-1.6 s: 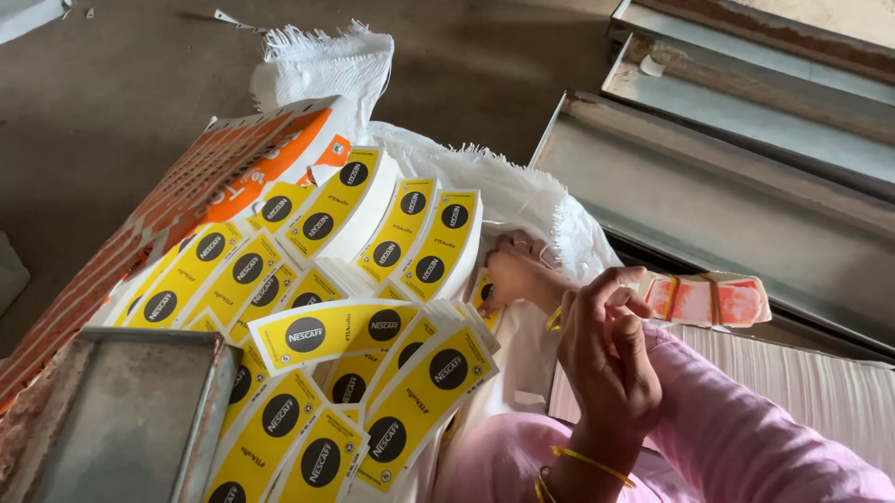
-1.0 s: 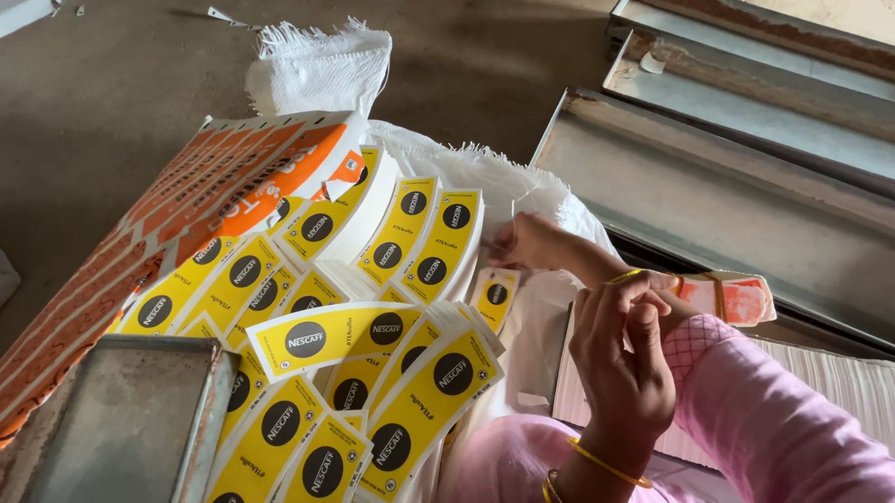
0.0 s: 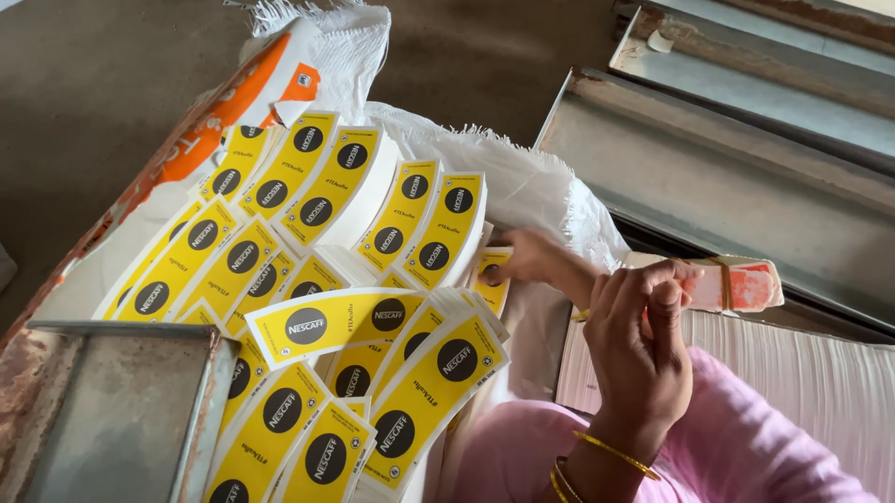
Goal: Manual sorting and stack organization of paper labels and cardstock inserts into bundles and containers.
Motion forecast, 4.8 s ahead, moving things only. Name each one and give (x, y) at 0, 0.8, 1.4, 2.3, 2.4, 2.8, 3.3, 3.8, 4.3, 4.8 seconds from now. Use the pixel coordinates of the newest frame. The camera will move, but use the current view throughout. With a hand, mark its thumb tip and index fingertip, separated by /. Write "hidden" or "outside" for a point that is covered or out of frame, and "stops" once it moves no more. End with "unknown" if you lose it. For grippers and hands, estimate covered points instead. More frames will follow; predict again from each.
thin stack of yellow Nescafe labels: (489, 279) (519, 303) (813, 433) outside outside outside outside outside (803, 502) outside
left hand: (673, 277)/(687, 277) (685, 289)/(699, 292) (670, 299)/(681, 269) (487, 235)/(474, 230) (498, 230)/(473, 226) (476, 221)/(471, 224) (484, 220)/(474, 230) (505, 250)/(494, 248) (496, 242)/(487, 247) (621, 347)/(602, 340)
right hand: (484, 293)/(490, 269) (586, 334)/(571, 322) (805, 392)/(762, 373) (804, 490)/(737, 423) (804, 485)/(738, 419) (782, 470)/(724, 416) (782, 471)/(728, 420) (777, 472)/(727, 418) (770, 467)/(720, 416) (793, 463)/(735, 424)

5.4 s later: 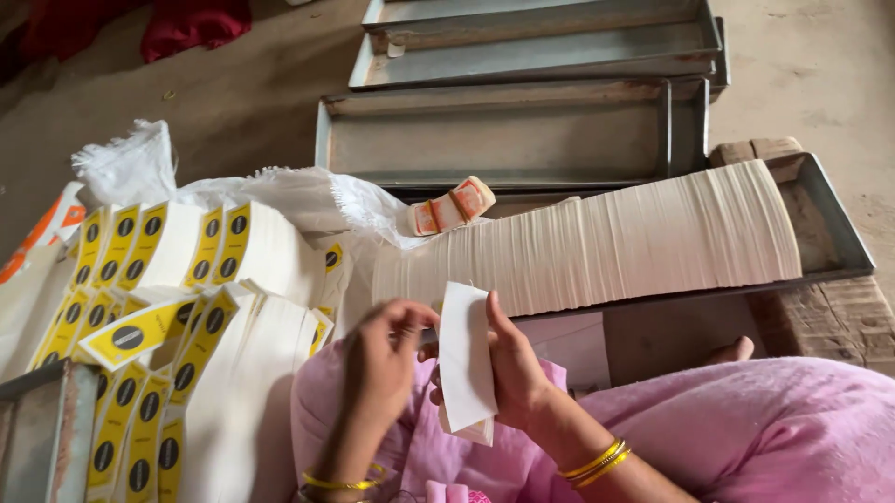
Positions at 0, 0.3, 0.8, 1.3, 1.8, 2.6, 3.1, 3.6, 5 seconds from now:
thin stack of yellow Nescafe labels: (470, 384) (460, 366) (453, 370) (370, 429) (310, 435) (341, 426) (363, 419) (349, 425) (315, 426)
left hand: (437, 316)/(435, 314) (476, 368)/(443, 300) (449, 339)/(435, 309) (333, 446)/(345, 407) (250, 488)/(240, 451) (338, 440)/(275, 394) (359, 410)/(315, 382) (344, 425)/(308, 384) (296, 433)/(293, 415)
right hand: (500, 293)/(438, 324) (491, 301)/(445, 320) (462, 335)/(426, 339) (378, 449)/(361, 413) (350, 423)/(334, 396) (363, 429)/(334, 405) (388, 366)/(337, 390) (388, 424)/(361, 401) (354, 432)/(333, 424)

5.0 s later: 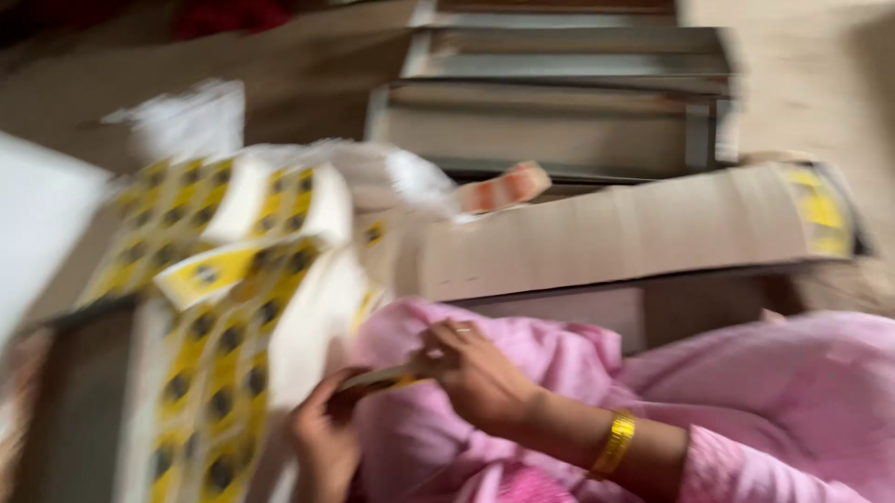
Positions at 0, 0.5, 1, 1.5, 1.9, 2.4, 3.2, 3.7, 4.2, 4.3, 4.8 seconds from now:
thin stack of yellow Nescafe labels: (385, 377) (868, 156) (881, 215) (814, 212) (827, 212) (818, 214) hidden hidden hidden hidden hidden
left hand: (354, 389)/(354, 370) (649, 208)/(660, 185) (811, 181)/(812, 187) (788, 159)/(806, 147) (864, 265)/(859, 194) (843, 251)/(856, 206) (769, 264)/(793, 215) (345, 206)/(319, 202) (350, 191)/(314, 183) (340, 188)/(313, 184) (293, 211)/(272, 200)
right hand: (435, 378)/(416, 369) (885, 149)/(873, 139) outside (842, 217)/(838, 224) (829, 197)/(816, 196) (823, 209)/(811, 196) (793, 221)/(798, 197) (693, 201)/(693, 183) (366, 172)/(361, 173) (337, 174)/(339, 194) (307, 174)/(313, 182)

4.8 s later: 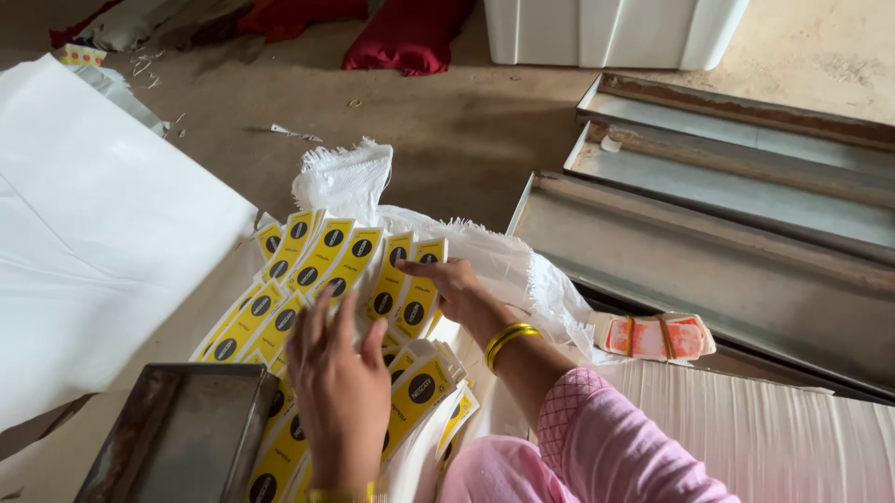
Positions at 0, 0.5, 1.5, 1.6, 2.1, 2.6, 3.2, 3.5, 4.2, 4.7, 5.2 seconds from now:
thick stack of yellow Nescafe labels: (410, 405) (410, 405) (387, 369) (393, 375) (371, 400) (483, 330) outside outside outside outside outside
left hand: (377, 324)/(360, 305) (372, 364)/(318, 331) (404, 393)/(360, 380) (406, 400)/(369, 379) (345, 492)/(316, 450) (344, 490)/(316, 446) outside outside outside outside outside/(458, 499)
right hand: (400, 264)/(404, 266) (452, 263)/(472, 242) (392, 389)/(381, 378) (379, 381)/(374, 373) (358, 424)/(376, 403) (471, 333)/(459, 331) outside outside/(494, 502) outside outside outside

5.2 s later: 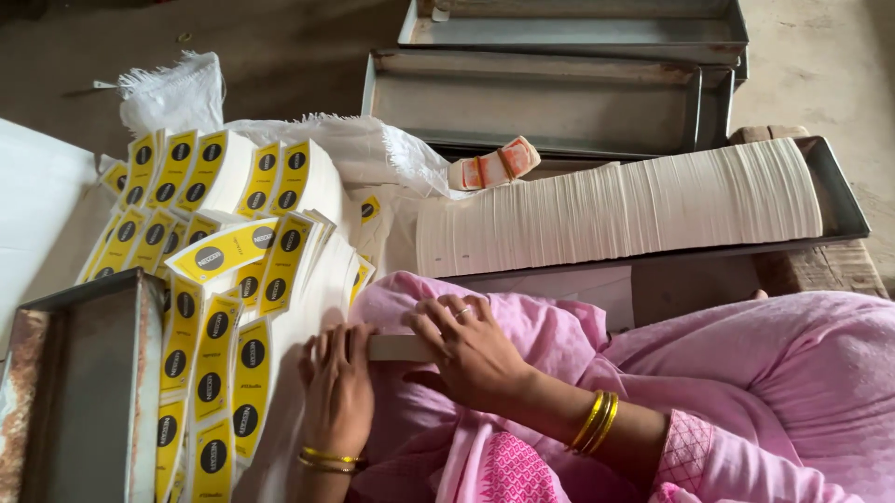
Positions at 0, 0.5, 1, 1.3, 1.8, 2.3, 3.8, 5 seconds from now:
thick stack of yellow Nescafe labels: (399, 348) (380, 355) (384, 353) (419, 292) (828, 180) (824, 182) (817, 200) (842, 192)
left hand: (362, 356)/(367, 330) (305, 395)/(327, 339) (357, 377)/(365, 329) (405, 305)/(394, 262) (597, 216)/(611, 185) (716, 241)/(720, 217) (836, 162)/(838, 139) (853, 230)/(852, 139)
right hand: (405, 374)/(408, 316) (410, 366)/(410, 326) (399, 372)/(393, 334) (458, 308)/(460, 298) (843, 199)/(863, 197) (809, 193)/(833, 182) (820, 186)/(816, 158) (828, 191)/(821, 150)

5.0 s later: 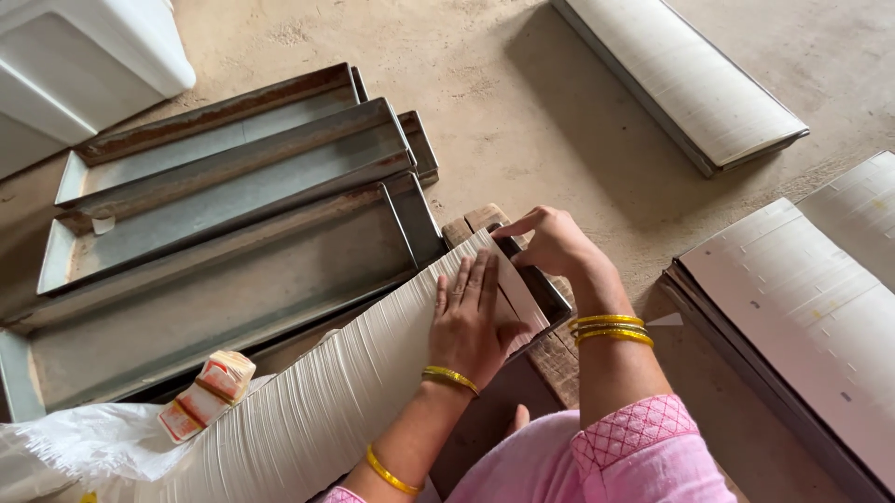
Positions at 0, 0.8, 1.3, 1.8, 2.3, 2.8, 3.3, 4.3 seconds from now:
left hand: (533, 321)/(485, 248) (502, 245)/(444, 180) (255, 418)/(237, 390) outside outside outside outside outside
right hand: (517, 266)/(494, 232) (516, 260)/(506, 241) (523, 221)/(513, 209) (415, 277)/(411, 279) outside outside outside outside

